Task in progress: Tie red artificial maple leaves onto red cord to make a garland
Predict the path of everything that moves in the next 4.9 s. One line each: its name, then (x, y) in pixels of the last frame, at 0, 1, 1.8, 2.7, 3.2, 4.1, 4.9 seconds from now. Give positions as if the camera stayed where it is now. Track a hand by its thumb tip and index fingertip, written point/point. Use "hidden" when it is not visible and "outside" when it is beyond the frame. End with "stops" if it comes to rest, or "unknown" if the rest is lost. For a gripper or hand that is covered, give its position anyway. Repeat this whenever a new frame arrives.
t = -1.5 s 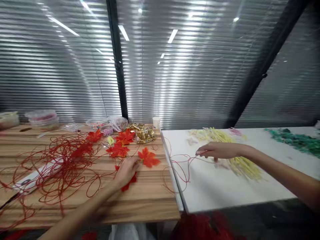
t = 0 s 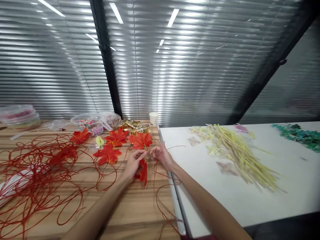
red artificial maple sprig with two leaves: (143, 155) (156, 172) (155, 171) (155, 172) (155, 171) (151, 165) (140, 163)
length of thin red cord: (163, 181) (173, 197) (175, 200) (174, 200) (175, 200) (173, 191) (164, 187)
left hand: (147, 153)/(148, 154) (161, 168)/(154, 176) (161, 175)/(156, 174) (162, 178)/(160, 180) (160, 172)/(158, 177) (153, 163)/(152, 169) (145, 157)/(144, 162)
right hand: (164, 141)/(151, 154) (165, 143)/(153, 150) (166, 142)/(154, 150) (165, 143)/(153, 150) (160, 144)/(153, 149) (158, 145)/(151, 154) (147, 164)/(147, 164)

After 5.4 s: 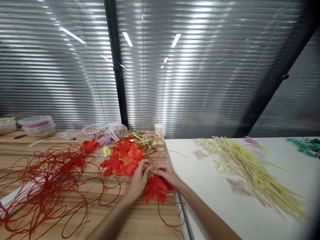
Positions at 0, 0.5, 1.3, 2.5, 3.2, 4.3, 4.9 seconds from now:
red artificial maple sprig with two leaves: (146, 171) (145, 168) (149, 175) (153, 177) (156, 177) stops
length of thin red cord: (170, 199) (171, 190) (172, 203) (175, 206) stops
left hand: (151, 167)/(151, 165) (149, 164)/(137, 152) (150, 173)/(150, 156) (155, 173)/(144, 154) (156, 175)/(150, 163) (157, 177)/(151, 168) (156, 173)/(153, 168)
right hand: (154, 172)/(154, 176) (164, 160)/(165, 163) (153, 174)/(154, 178) (157, 172)/(155, 176) (158, 177)/(156, 178) stops

